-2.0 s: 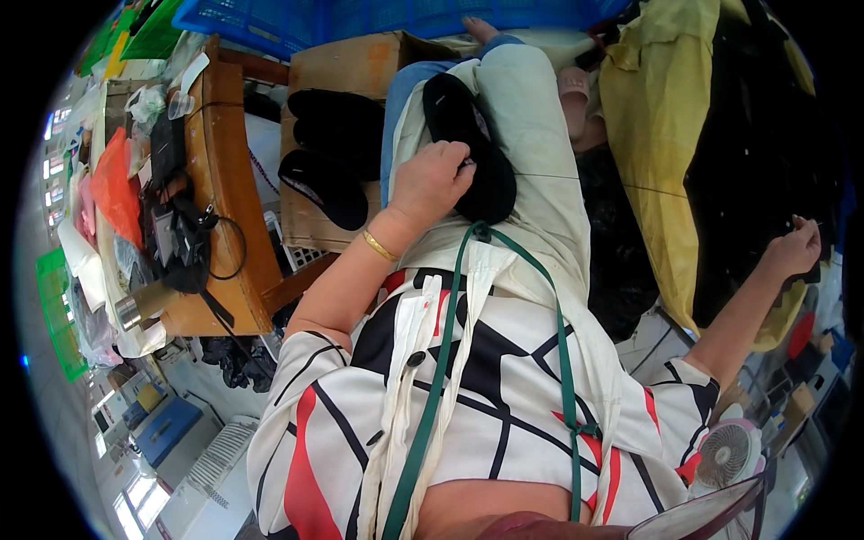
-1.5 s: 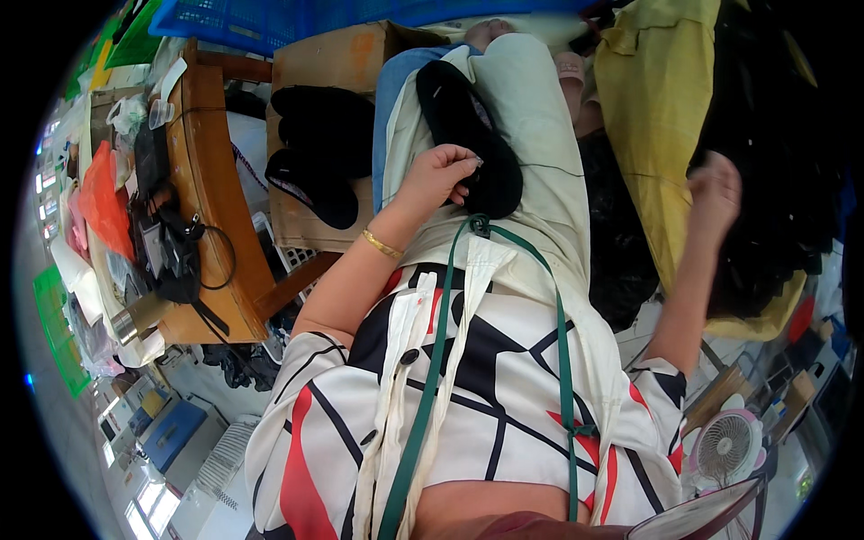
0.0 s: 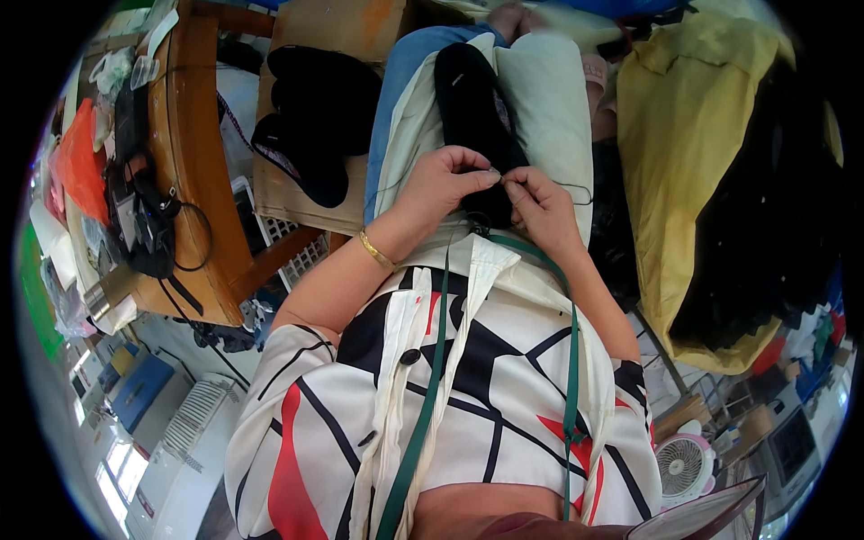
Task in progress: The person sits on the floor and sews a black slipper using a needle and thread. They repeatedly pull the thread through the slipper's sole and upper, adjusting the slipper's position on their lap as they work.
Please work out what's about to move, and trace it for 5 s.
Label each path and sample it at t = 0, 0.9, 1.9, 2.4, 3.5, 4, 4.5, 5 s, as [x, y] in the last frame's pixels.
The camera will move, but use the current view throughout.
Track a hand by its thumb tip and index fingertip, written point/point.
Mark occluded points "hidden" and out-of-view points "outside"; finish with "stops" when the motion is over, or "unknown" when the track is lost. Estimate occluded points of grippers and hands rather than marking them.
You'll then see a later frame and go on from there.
black slipper: [477, 126] [477, 126] [477, 126] [477, 126] [468, 135] stops
needle with black thread: [499, 175] [519, 190] [514, 193] [504, 186] [473, 157] [812, 156] [640, 152] [475, 182]
black fabric bow with rhinestone: hidden [525, 179] [520, 185] [506, 179] [464, 175] [461, 198] stops
left hand: [494, 175]/[489, 167] [508, 190]/[503, 186] [504, 196]/[500, 188] [499, 196]/[498, 188] [471, 186]/[473, 171] [463, 204]/[463, 194] [464, 195]/[466, 186] [456, 204]/[465, 193]
right hand: [510, 187]/[504, 184] [518, 193]/[514, 190] [515, 195]/[511, 195] [512, 194]/[505, 168] [476, 151]/[482, 153] [825, 174]/[821, 179] unknown

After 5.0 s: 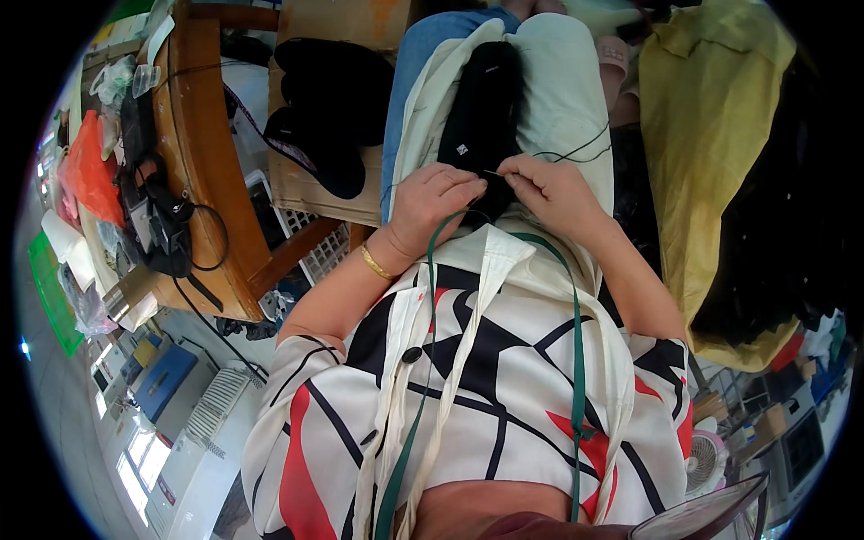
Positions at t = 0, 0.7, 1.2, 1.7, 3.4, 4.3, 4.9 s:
needle with black thread: [493, 173] [490, 171] [484, 163] [470, 153] [493, 172] stops
left hand: [474, 196]/[482, 184] [475, 195]/[481, 190] [480, 193]/[484, 185] [476, 201]/[489, 189] [475, 184]/[473, 173] stops
right hand: [513, 179]/[507, 170] [508, 180]/[501, 172] [490, 166]/[496, 156] [483, 167]/[484, 161] [514, 179]/[508, 169] [510, 182]/[504, 175] [500, 188]/[507, 183]

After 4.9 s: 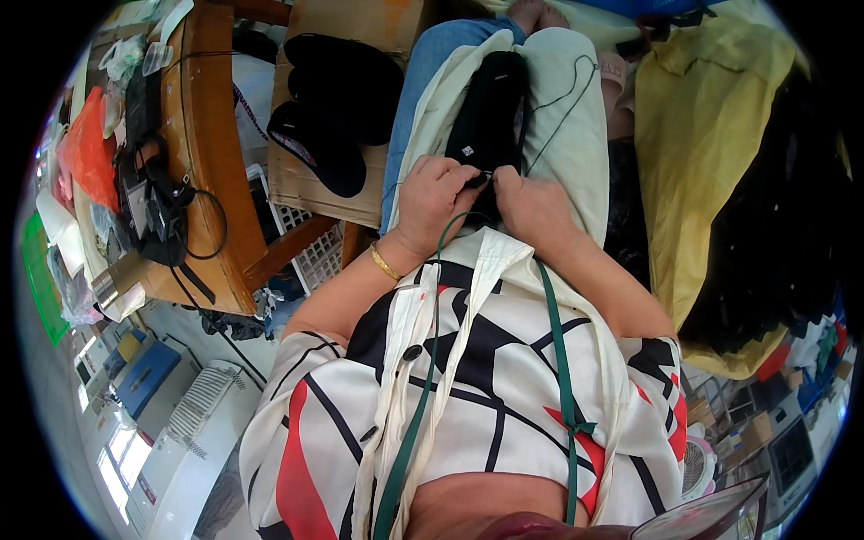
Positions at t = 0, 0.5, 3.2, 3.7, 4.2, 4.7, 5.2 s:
black slipper: [489, 131] [489, 128] [434, 94] [452, 121] [449, 121] [449, 116] [452, 123]
needle with black thread: [490, 175] [478, 160] hidden [770, 205] [527, 70] [459, 88] [458, 92]
black fabric bow with rhinestone: [483, 178] [482, 180] [406, 134] [418, 116] [431, 100] [442, 85] [449, 87]
left hand: [473, 188]/[475, 173] [474, 190]/[483, 178] [378, 99]/[366, 76] [441, 31]/[424, 19] [424, 83]/[408, 99] [435, 93]/[421, 81] [441, 92]/[431, 82]
right hand: [502, 192]/[509, 188] [493, 170]/[496, 171] unknown

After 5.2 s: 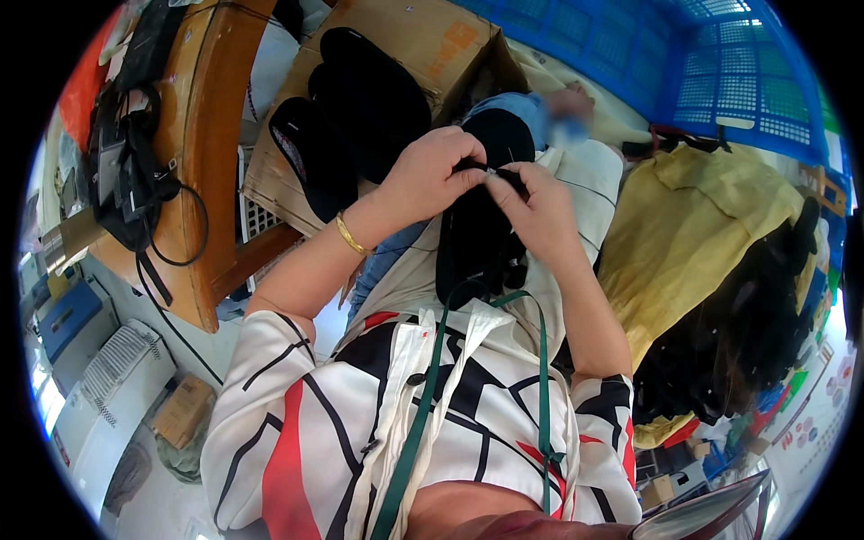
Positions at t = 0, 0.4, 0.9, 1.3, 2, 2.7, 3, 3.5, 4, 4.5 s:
needle with black thread: [497, 180] [516, 202] [541, 169] [536, 233] [608, 316] [537, 214] [503, 182] [497, 176] stops
left hand: [482, 175]/[477, 161] [494, 153]/[479, 158] [498, 155]/[484, 159] [498, 150]/[486, 153] [472, 145]/[477, 127] [504, 166]/[487, 151] [489, 158]/[481, 157] [492, 158]/[484, 158] stops
right hand: [492, 186]/[505, 182] [520, 209]/[536, 213] [612, 164]/[588, 185] [603, 224]/[589, 258] [618, 315]/[608, 317] [544, 225]/[538, 219] [505, 202]/[504, 199] [505, 200]/[505, 193] [500, 194]/[507, 195] [505, 194]/[512, 193]

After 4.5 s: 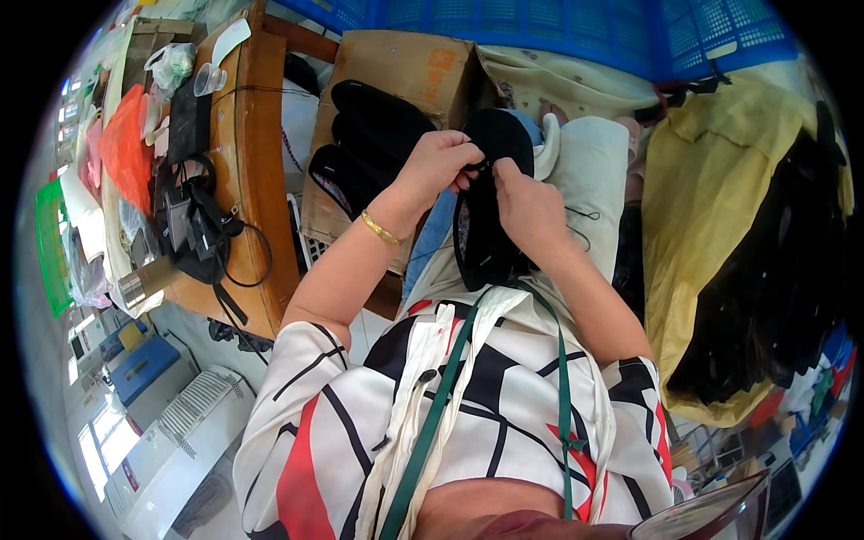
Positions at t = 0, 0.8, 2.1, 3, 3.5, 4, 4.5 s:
black slipper: [487, 202] [495, 203] [498, 200] [495, 200] [497, 203] [487, 200] [495, 254]
needle with black thread: [491, 166] [484, 148] [806, 166] [529, 121] [505, 166] [517, 196] [567, 247]
left hand: [479, 152]/[477, 160] [478, 146]/[487, 157] [488, 143]/[489, 158] [474, 171]/[489, 155] [494, 162]/[488, 152] [505, 160]/[497, 148] [517, 224]/[539, 208]
right hand: [500, 181]/[506, 179] [495, 151]/[500, 151] [813, 163]/[818, 155] [555, 114]/[540, 114] [542, 129]/[531, 161] [540, 189]/[537, 221] [583, 254]/[577, 251]

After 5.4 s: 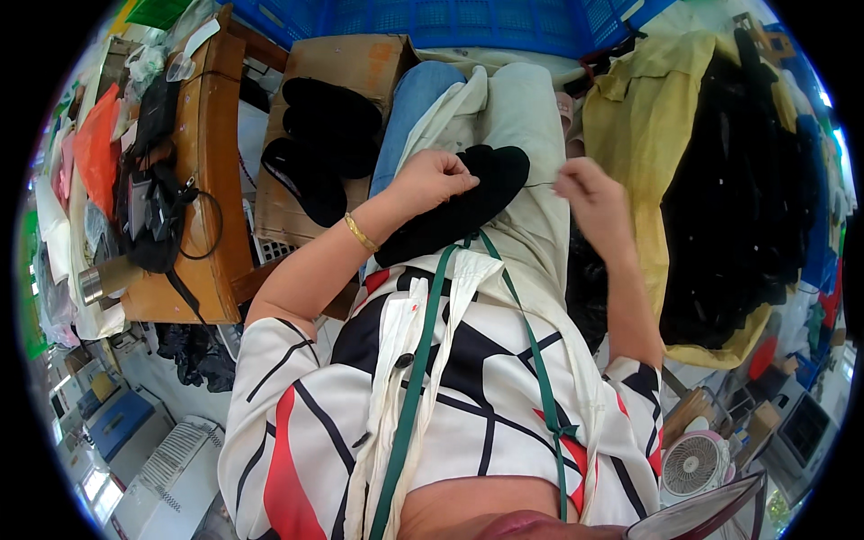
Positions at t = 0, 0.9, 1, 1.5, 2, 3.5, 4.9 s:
black slipper: [456, 205] [449, 208] [450, 205] [455, 204] [457, 201] [456, 210] [482, 218]
needle with black thread: [555, 184] [490, 147] [559, 138] [722, 227] [724, 227] [483, 164] [736, 234]
left hand: [476, 181]/[465, 188] [463, 170]/[460, 178] [458, 171]/[455, 179] [453, 165]/[444, 175] [475, 167]/[454, 165] [470, 181]/[464, 184] [483, 177]/[473, 179]
right hand: [563, 179]/[560, 173] [504, 139]/[505, 143] [577, 118]/[575, 124] [739, 230]/[735, 228] [745, 231]/[741, 231] [495, 169]/[497, 163] [752, 199]/[746, 194]

